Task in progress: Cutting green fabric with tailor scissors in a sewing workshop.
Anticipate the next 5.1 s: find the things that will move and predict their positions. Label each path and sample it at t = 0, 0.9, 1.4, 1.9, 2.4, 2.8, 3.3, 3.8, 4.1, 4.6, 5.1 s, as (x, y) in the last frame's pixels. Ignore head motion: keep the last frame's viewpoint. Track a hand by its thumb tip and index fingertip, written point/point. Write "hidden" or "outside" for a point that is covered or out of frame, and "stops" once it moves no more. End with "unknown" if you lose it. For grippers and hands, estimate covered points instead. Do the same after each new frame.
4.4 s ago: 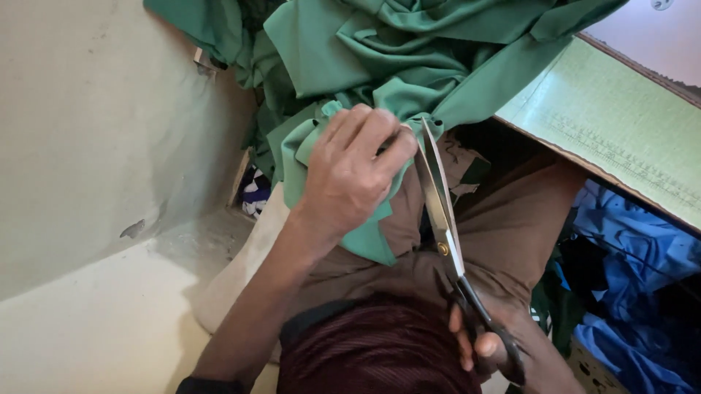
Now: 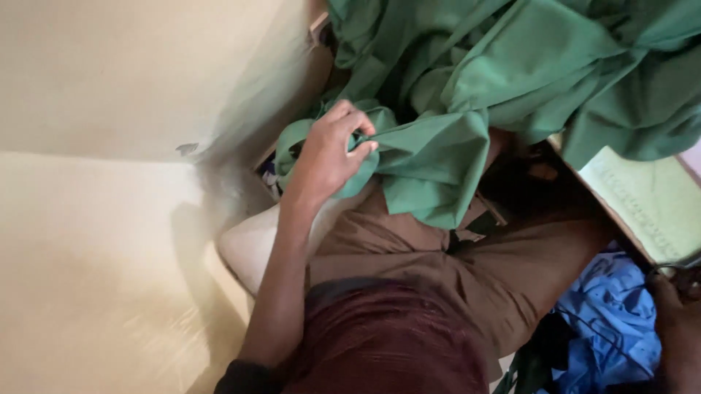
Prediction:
large tailor scissors with black handles: (681, 274) (410, 213) (435, 208) (493, 231) (457, 247) (454, 239) (458, 235) (486, 229) (441, 218) (447, 226) (452, 216)
green fabric: (482, 93) (411, 67) (415, 76) (474, 88) (492, 78) (490, 69) (485, 72) (498, 72) (478, 60) (469, 59) (468, 58)
left hand: (372, 144)/(365, 138) (325, 94)/(330, 104) (341, 102)/(342, 91) (395, 152)/(387, 144) (425, 117)/(418, 108) (425, 105)/(417, 118) (425, 107)/(407, 112) (420, 103)/(423, 95) (360, 90)/(370, 107) (359, 88)/(368, 100) (366, 89)/(371, 105)
right hand: (655, 273)/(662, 300) (417, 280)/(427, 283) (442, 277)/(460, 279) (491, 294)/(489, 313) (481, 322)/(444, 315) (480, 320)/(445, 318) (465, 307)/(463, 323) (493, 297)/(474, 311) (465, 297)/(455, 294) (470, 301)/(461, 295) (467, 293)/(475, 292)

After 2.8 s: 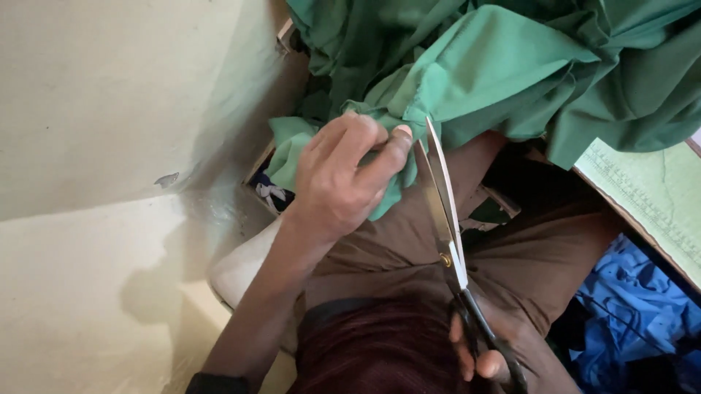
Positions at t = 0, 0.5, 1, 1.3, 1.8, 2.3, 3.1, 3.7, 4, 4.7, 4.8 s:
large tailor scissors with black handles: (452, 260) (457, 254) (487, 243) (437, 234) (444, 244) (449, 232) (511, 236) (492, 246) (500, 226) (496, 228) (496, 233)
green fabric: (471, 77) (467, 77) (484, 70) (457, 69) (446, 69) (445, 66) (487, 72) (507, 66) (514, 53) stops
left hand: (401, 123)/(395, 139) (404, 120)/(385, 130) (401, 111)/(402, 104) (327, 113)/(340, 132) (326, 110)/(336, 127) (335, 111)/(341, 129) (435, 150)/(421, 130) (476, 105)/(474, 91) (488, 80)/(482, 94) (491, 82)/(475, 99) (488, 87)/(477, 90)
right hand: (487, 361)/(451, 345) (470, 342)/(471, 348) (500, 325)/(482, 331) (469, 328)/(460, 313) (475, 332)/(466, 315) (471, 320)/(481, 311) (525, 317)/(503, 320) (524, 338)/(468, 317) (526, 310)/(474, 305) (503, 301)/(490, 333) (510, 307)/(494, 344)

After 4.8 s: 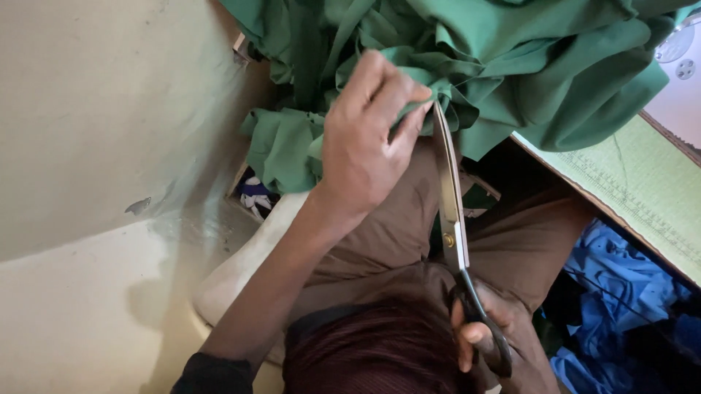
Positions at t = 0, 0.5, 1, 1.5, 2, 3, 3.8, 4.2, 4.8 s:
large tailor scissors with black handles: (455, 241) (521, 267) (469, 257) (354, 243) (392, 222) (436, 258) (403, 255) stops
green fabric: (444, 60) (494, 70) (413, 87) (318, 96) (301, 96) (399, 76) (422, 47) (413, 72) (392, 87)
left hand: (429, 93)/(414, 99) (522, 46)/(522, 25) (276, 137)/(264, 125) (239, 144)/(225, 158) (199, 145)/(223, 156) (366, 153)/(362, 144) (354, 131)/(351, 135) (354, 137)/(347, 148) (343, 138)/(338, 159)
right hand: (468, 321)/(462, 355) (526, 356)/(490, 353) (477, 365)/(464, 355) (377, 334)/(386, 317) (415, 304)/(442, 298) (454, 343)/(438, 337) (421, 346)/(404, 330) (420, 346)/(406, 335) (410, 350)/(411, 332)

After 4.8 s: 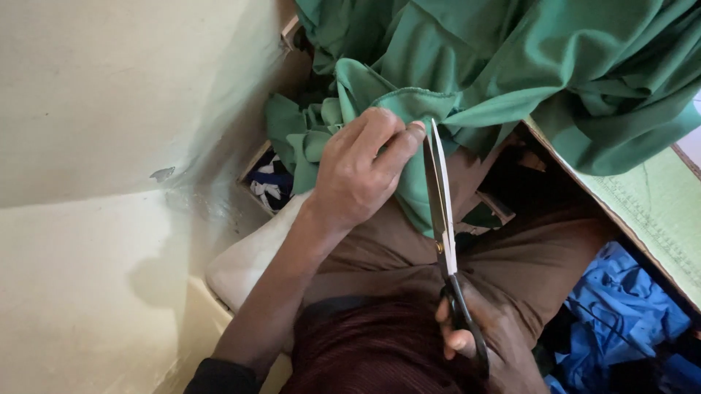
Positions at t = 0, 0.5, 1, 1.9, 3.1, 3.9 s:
large tailor scissors with black handles: (446, 248) (450, 254) (488, 261) (411, 262) (442, 238) (457, 253)
green fabric: (476, 77) (477, 78) (483, 77) (437, 101) (408, 94) (490, 85)
left hand: (416, 120)/(407, 140) (420, 122)/(414, 122) (451, 145)/(448, 120) (327, 141)/(317, 135) (337, 139)/(328, 138) (436, 137)/(429, 140)
right hand: (454, 333)/(441, 322) (460, 325)/(447, 338) (502, 342)/(476, 343) (436, 344)/(423, 341) (459, 316)/(475, 316) (473, 330)/(441, 323)

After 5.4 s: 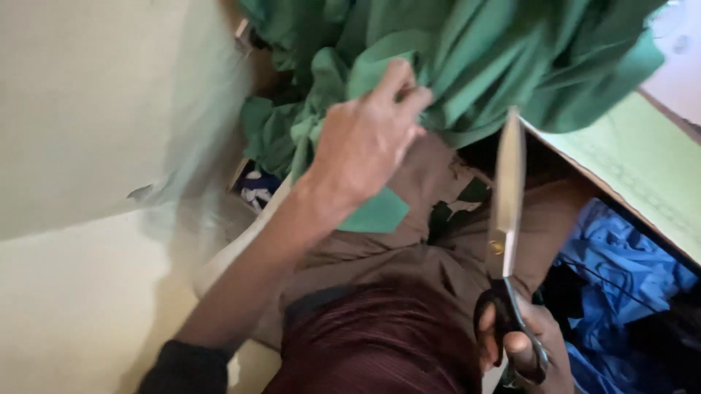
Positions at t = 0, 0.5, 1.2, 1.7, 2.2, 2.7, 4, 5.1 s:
large tailor scissors with black handles: (502, 247) (582, 240) (401, 232) (371, 196) (403, 188) (413, 194) (431, 197) (479, 216)
green fabric: (438, 66) (435, 41) (390, 78) (312, 61) (309, 58) (325, 57) (409, 30) (427, 27)
left hand: (429, 129)/(421, 96) (300, 76)/(257, 58) (288, 140)/(279, 133) (236, 112)/(241, 127) (245, 102)/(245, 123) (258, 116)/(255, 114) (367, 67)/(365, 98) (415, 64)/(411, 49)
right hand: (513, 335)/(480, 328) (581, 311)/(528, 303) (421, 305)/(426, 308) (398, 267)/(409, 267) (425, 264)/(446, 261) (440, 264)/(465, 264) (448, 265)/(438, 274) (499, 295)/(478, 302)

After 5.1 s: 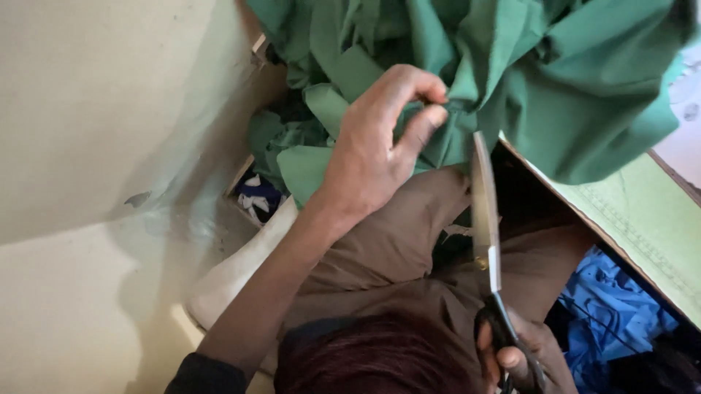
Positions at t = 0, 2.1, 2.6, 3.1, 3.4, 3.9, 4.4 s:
large tailor scissors with black handles: (489, 263) hidden hidden hidden (584, 118) (352, 250) (389, 220)
green fabric: (460, 82) outside (280, 224) (493, 143) (424, 113) (346, 146) (320, 158)
left hand: (444, 115)/(442, 101) (558, 2)/(526, 34) unknown

